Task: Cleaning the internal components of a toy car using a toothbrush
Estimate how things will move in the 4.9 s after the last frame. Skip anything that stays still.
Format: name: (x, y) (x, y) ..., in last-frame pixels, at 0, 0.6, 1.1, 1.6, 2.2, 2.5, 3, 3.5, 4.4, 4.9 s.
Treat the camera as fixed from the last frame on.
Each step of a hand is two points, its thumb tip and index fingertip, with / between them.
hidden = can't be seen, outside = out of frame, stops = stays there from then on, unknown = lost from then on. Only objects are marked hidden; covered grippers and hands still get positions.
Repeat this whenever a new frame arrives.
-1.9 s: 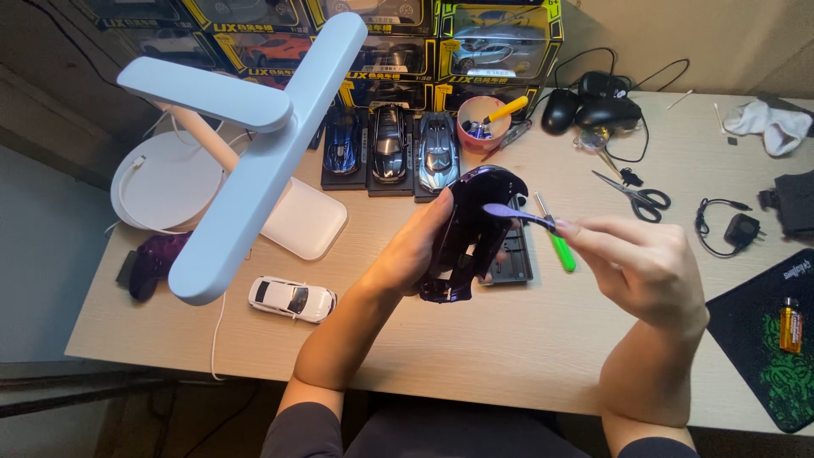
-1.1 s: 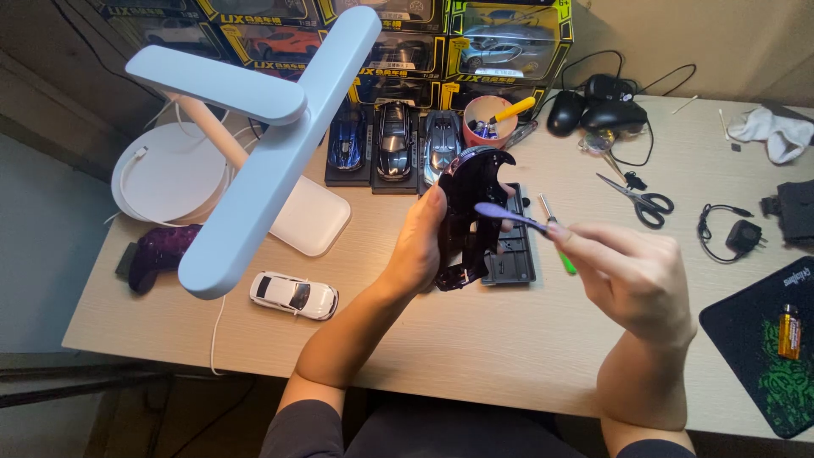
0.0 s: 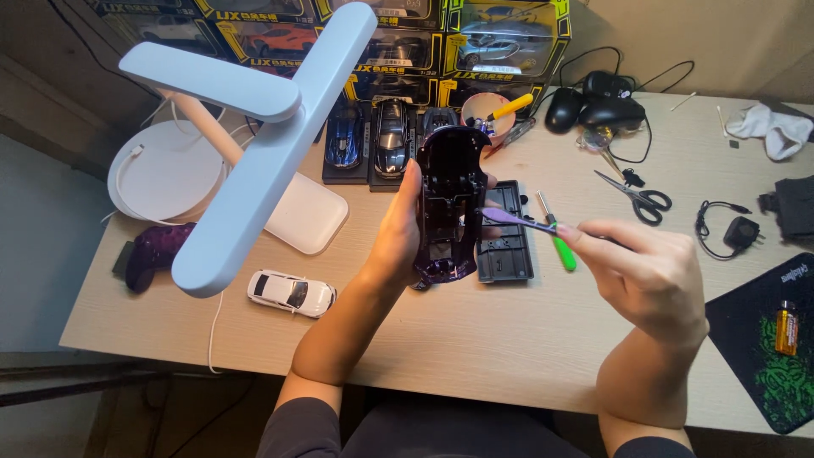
dark purple toy car body shell: (449, 206) (447, 211) (455, 228) (468, 227) (477, 227) (481, 227) (487, 230) (460, 220) (458, 222) (455, 213)
purple and black toothbrush: (552, 229) (574, 232) (594, 275) (596, 288) (578, 268) (553, 250) (562, 225) (660, 196) (649, 205) (569, 205)
left hand: (413, 165)/(480, 163) (408, 165)/(485, 170) (412, 176)/(501, 197) (429, 185)/(509, 209) (445, 197)/(501, 179) (452, 205)/(501, 176) (459, 214)/(501, 176) (421, 191)/(486, 168) (417, 185)/(496, 184) (429, 177)/(479, 164)
right hand: (575, 241)/(561, 234) (588, 242)/(585, 224) (513, 264)/(520, 252) (522, 258)/(521, 246) (527, 240)/(518, 240) (534, 239)/(532, 236) (538, 217)/(539, 219) (571, 234)/(553, 220) (592, 230)/(579, 263) (570, 223)/(577, 194)

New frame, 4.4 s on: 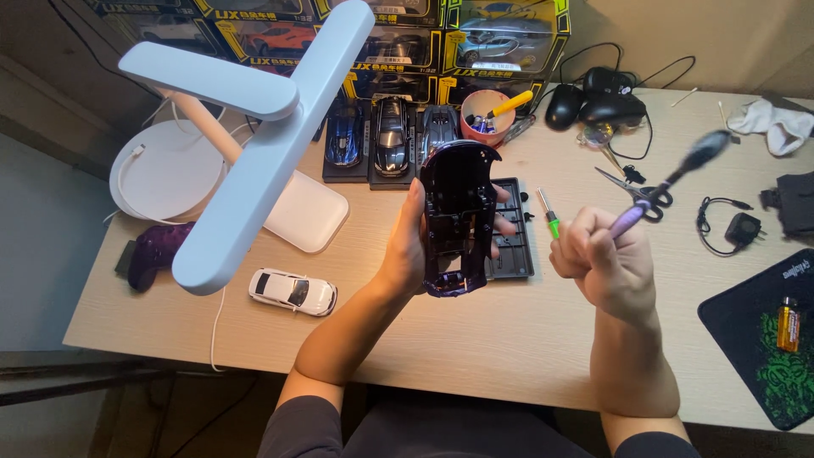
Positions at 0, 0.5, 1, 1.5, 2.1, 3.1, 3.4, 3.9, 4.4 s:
dark purple toy car body shell: (458, 219) (454, 210) (476, 229) (477, 229) (480, 235) (470, 228) (468, 228) (465, 227) (462, 225)
purple and black toothbrush: (649, 201) (569, 201) (547, 201) (554, 201) (550, 205) (560, 204) (548, 214) (537, 223) (556, 204)
left hand: (416, 182)/(496, 181) (428, 174)/(479, 161) (453, 184)/(504, 183) (463, 182)/(514, 193) (468, 188)/(517, 226) (456, 183)/(504, 200) (453, 181)/(504, 196) (449, 182)/(499, 205) (444, 178)/(495, 183)
right hand: (592, 227)/(579, 259) (570, 220)/(576, 191) (560, 219)/(557, 203) (573, 212)/(564, 198) (565, 210)/(562, 203) (574, 212)/(573, 200) (564, 231)/(558, 212) (560, 238)/(544, 222) (571, 219)/(567, 201)

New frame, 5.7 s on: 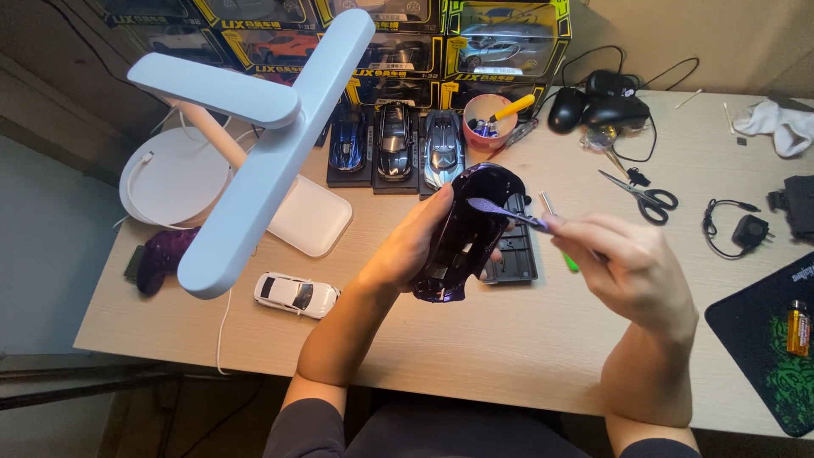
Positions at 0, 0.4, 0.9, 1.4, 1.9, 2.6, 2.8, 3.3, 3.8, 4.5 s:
dark purple toy car body shell: (466, 233) (464, 232) (464, 228) (459, 226) (463, 230) (464, 230) (462, 229) (434, 190) (409, 167) (448, 178)
purple and black toothbrush: (541, 224) (544, 218) (540, 224) (553, 209) (537, 222) (535, 232) (533, 234) (522, 231) (509, 239) (564, 199)
left hand: (449, 185)/(501, 213) (450, 187)/(499, 196) (446, 183)/(498, 192) (440, 181)/(492, 187) (446, 184)/(494, 188) (446, 186)/(498, 201) (445, 183)/(495, 188) (398, 147)/(463, 153) (362, 164)/(420, 118) (426, 168)/(459, 139)
right hand: (556, 243)/(545, 221) (558, 242)/(549, 224) (558, 241)/(547, 221) (566, 228)/(564, 210) (554, 241)/(540, 220) (552, 250)/(538, 230) (548, 253)/(538, 231) (545, 249)/(537, 231) (534, 259)/(522, 238) (492, 264)/(541, 239)

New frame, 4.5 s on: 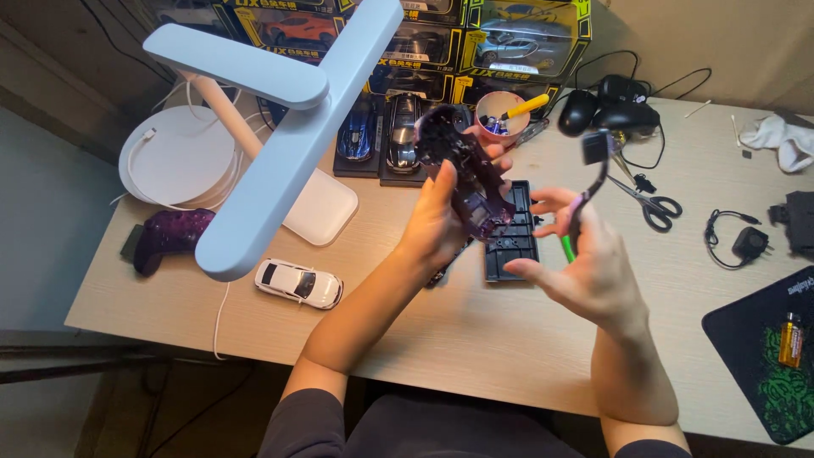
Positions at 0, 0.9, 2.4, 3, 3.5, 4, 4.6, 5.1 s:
dark purple toy car body shell: (464, 173) (485, 188) (456, 174) (450, 171) (447, 168) (461, 178) (469, 182) (462, 183)
purple and black toothbrush: (582, 200) (593, 191) (550, 237) (587, 204) (579, 215) (574, 204) (568, 204) (575, 202)
left hand: (443, 161)/(477, 134) (523, 225)/(501, 142) (501, 223)/(464, 122) (494, 231)/(460, 123) (490, 229)/(457, 121) (500, 242)/(480, 132) (506, 249)/(489, 139) (500, 253)/(485, 138)
right hand: (505, 261)/(557, 239) (495, 227)/(552, 221) (598, 253)/(558, 237) (613, 226)/(600, 203) (612, 234)/(592, 214) (600, 220)/(590, 203) (592, 222)/(586, 206) (603, 212)/(597, 213)

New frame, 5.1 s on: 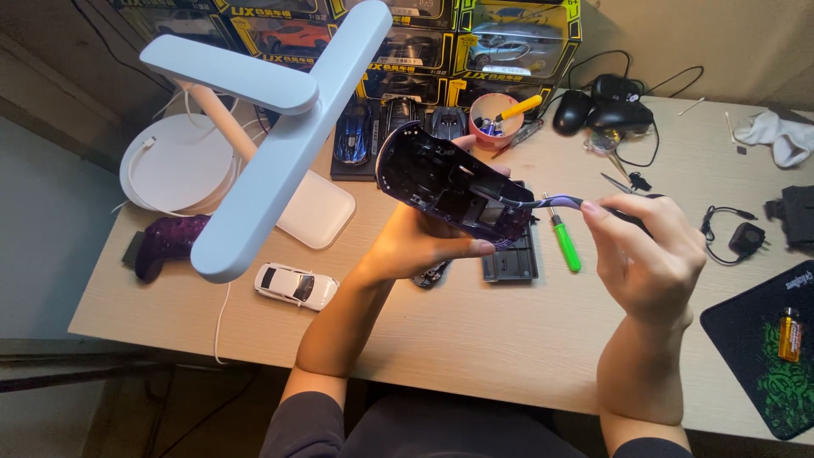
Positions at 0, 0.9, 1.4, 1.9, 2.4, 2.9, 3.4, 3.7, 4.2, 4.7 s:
dark purple toy car body shell: (453, 184) (458, 185) (447, 190) (443, 186) (444, 186) (429, 179) stops
purple and black toothbrush: (565, 201) (564, 194) (604, 188) (570, 210) (573, 209) (592, 223) (573, 233) (563, 241) (570, 235) (575, 229)
left hand: (491, 252)/(475, 139) (497, 249)/(473, 141) (489, 255)/(463, 140) (486, 248)/(457, 134) (485, 246)/(455, 137) (476, 240)/(440, 133) stops
right hand: (592, 210)/(586, 211) (587, 205)/(587, 205) (620, 199)/(624, 200) (601, 220)/(586, 210) (598, 221)/(591, 210) (620, 234)/(611, 228) (605, 255)/(588, 233) (595, 255)/(578, 240) (601, 254)/(586, 236) (602, 242)/(590, 227)

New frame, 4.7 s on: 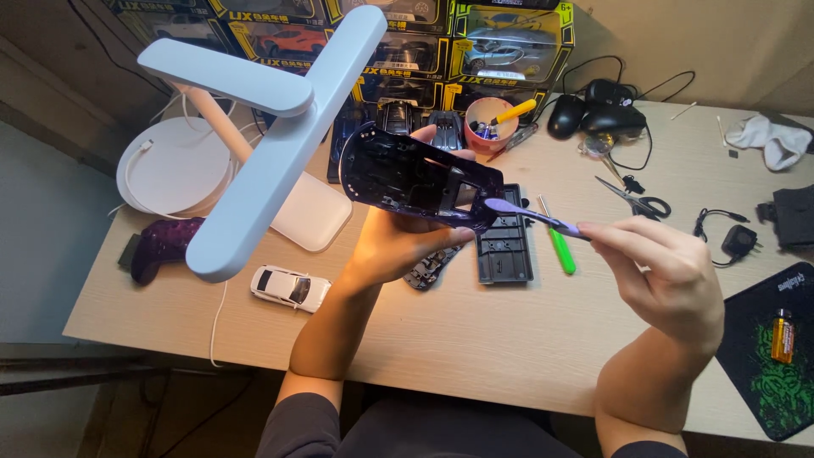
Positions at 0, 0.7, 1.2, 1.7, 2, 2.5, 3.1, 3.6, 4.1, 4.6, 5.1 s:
dark purple toy car body shell: (421, 178) (421, 179) (425, 178) (440, 184) (437, 181) (460, 193) (457, 196) (452, 192) (462, 195) (455, 190) (469, 202)
purple and black toothbrush: (566, 229) (554, 237) (533, 253) (539, 261) (566, 260) (516, 247) (514, 252) (511, 248) (513, 248) (521, 252) (521, 256)
left hand: (468, 237)/(431, 132) (466, 240)/(434, 135) (469, 241)/(438, 134) (481, 252)/(456, 142) (480, 246)/(452, 142) (497, 260)/(498, 210) (495, 257)/(467, 154) (492, 252)/(479, 176) (500, 259)/(500, 215) (493, 255)/(466, 156) (499, 261)/(500, 204)
right hand: (593, 241)/(581, 227) (585, 257)/(571, 239) (570, 270)/(548, 253) (577, 282)/(555, 260) (590, 280)/(581, 256) (540, 266)/(530, 246) (539, 272)/(528, 254) (532, 261)/(519, 254) (537, 269)/(524, 250) (548, 271)/(537, 252) (549, 277)/(536, 256)

